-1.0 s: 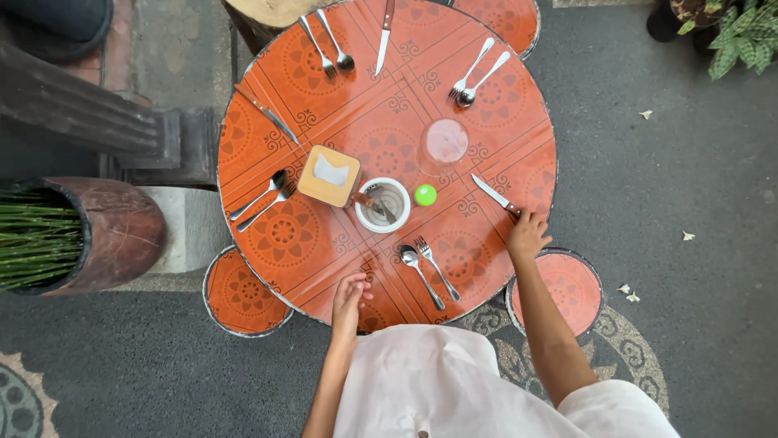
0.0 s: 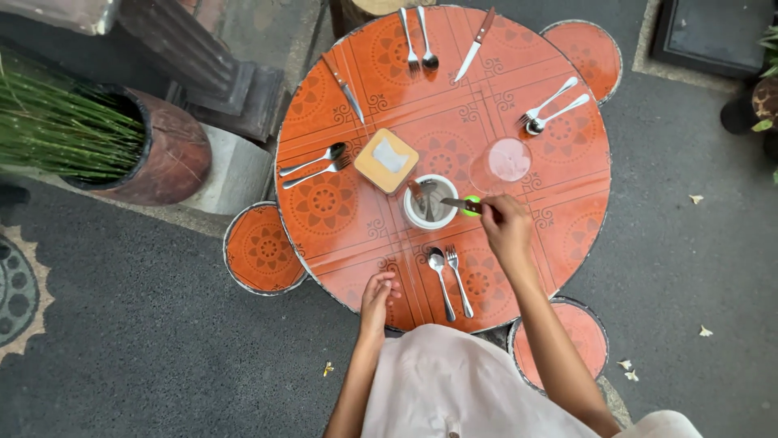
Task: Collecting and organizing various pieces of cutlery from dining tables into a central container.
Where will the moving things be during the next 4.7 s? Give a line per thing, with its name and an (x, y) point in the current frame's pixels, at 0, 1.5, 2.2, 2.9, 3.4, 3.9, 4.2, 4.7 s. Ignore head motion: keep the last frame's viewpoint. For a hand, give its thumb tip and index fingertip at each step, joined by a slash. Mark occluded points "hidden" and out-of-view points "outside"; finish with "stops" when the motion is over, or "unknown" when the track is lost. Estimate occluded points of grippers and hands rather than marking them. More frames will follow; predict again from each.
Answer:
wooden-handled steak knife: (462, 204) (449, 188) stops
metal spoon and fork pair: (450, 282) (449, 281) (434, 269) (444, 194) (443, 191) hidden hidden hidden
metal spoon and fork pair: (553, 107) (553, 107) (553, 107) (553, 107) (553, 107) (558, 117) (547, 152) (509, 269)
left hand: (388, 283)/(394, 275) (381, 286)/(386, 280) (445, 267)/(435, 239) (438, 204)/(439, 182) (443, 216)/(438, 195) (443, 229)/(423, 201) (440, 236)/(415, 208) (496, 252)/(479, 224)
right hand: (486, 205)/(484, 200) (451, 280)/(457, 277) (434, 286)/(437, 283) (522, 241)/(522, 234) (556, 138)/(557, 123) (540, 121)/(544, 115) (544, 155)/(543, 153) (493, 261)/(488, 260)

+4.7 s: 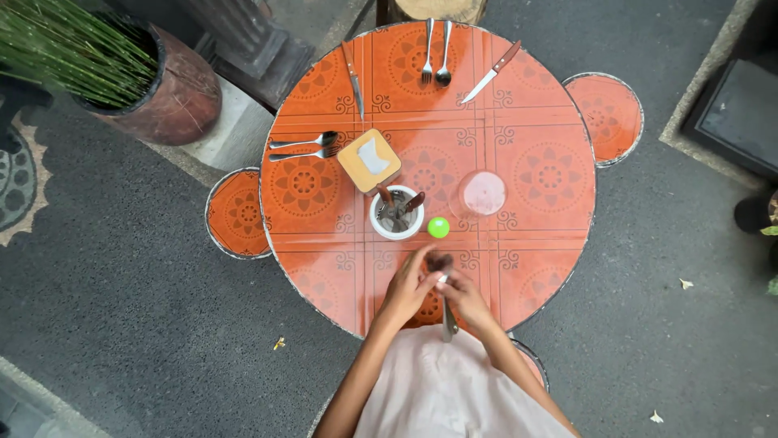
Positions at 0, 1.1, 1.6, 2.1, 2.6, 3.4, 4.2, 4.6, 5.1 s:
metal spoon and fork pair: (445, 293) (386, 211) hidden hidden hidden hidden hidden hidden hidden
metal spoon and fork pair: (304, 147) (304, 147) (304, 147) (311, 150) (328, 182) (385, 212) hidden hidden hidden
wooden-handled steak knife: (491, 73) (491, 73) (491, 73) (491, 73) (491, 73) (491, 73) (491, 73) (489, 85) (445, 61)
left hand: (435, 273)/(428, 243) (398, 212)/(403, 207) (348, 176)/(346, 165) (317, 154)/(314, 141) (328, 192)/(326, 191) (389, 221)/(384, 210) (382, 249)/(366, 233) (379, 273)/(363, 258) (376, 282)/(363, 270)
right hand: (440, 283)/(437, 280) (463, 284)/(458, 280) (463, 296)/(458, 291) (460, 308)/(461, 303) (439, 293)/(440, 286) (402, 214)/(394, 202) (494, 90)/(490, 88) (489, 69)/(507, 72) (438, 52)/(452, 48)

